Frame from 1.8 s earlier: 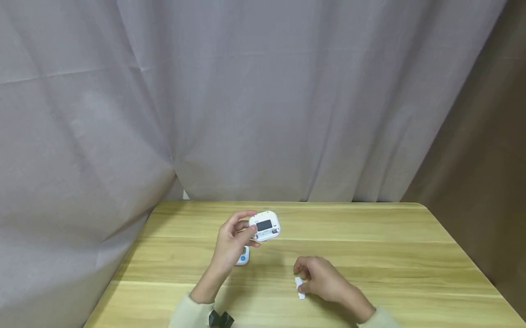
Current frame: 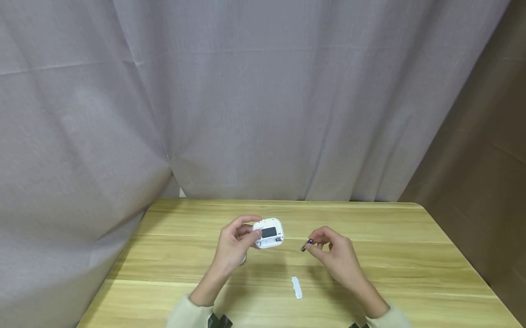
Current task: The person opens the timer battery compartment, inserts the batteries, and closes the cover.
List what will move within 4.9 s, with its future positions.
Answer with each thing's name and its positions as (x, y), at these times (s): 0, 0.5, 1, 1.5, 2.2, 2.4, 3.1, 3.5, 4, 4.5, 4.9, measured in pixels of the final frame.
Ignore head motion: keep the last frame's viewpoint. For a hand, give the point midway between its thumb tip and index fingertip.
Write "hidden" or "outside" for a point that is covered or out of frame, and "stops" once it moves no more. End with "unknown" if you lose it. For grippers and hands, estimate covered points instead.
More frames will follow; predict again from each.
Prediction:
white digital timer: (269, 233) (283, 245) (286, 247) stops
small dark battery: (307, 245) (296, 249) (293, 258) (292, 258) (292, 259) (292, 258) stops
left hand: (270, 227) (286, 237) (289, 240) stops
right hand: (316, 243) (306, 249) (296, 257) (293, 260) (295, 261) (294, 260) (299, 248) (299, 249) (299, 248) stops

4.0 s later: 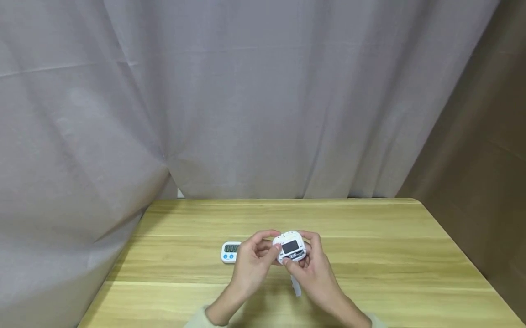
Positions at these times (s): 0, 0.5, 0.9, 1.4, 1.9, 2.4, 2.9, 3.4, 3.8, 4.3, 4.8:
white digital timer: (289, 247) (287, 246) (288, 246) (273, 234) (274, 235) (274, 234) (276, 235) (279, 239) (282, 238) (286, 241) (287, 244)
white battery cover: (296, 286) (296, 286) (296, 286) (295, 284) (298, 283) (296, 281) (293, 251) stops
small dark battery: (293, 255) (292, 253) (294, 254) (276, 242) (277, 242) (277, 242) (280, 243) (283, 246) (286, 247) hidden hidden
left hand: (289, 239) (288, 239) (288, 239) (273, 227) (274, 227) (275, 228) (277, 230) (280, 232) (283, 234) (286, 237) (287, 239)
right hand: (298, 246) (297, 243) (298, 242) (300, 279) (304, 286) (300, 278) (302, 247) (303, 244) (302, 244) (301, 243) (302, 250)

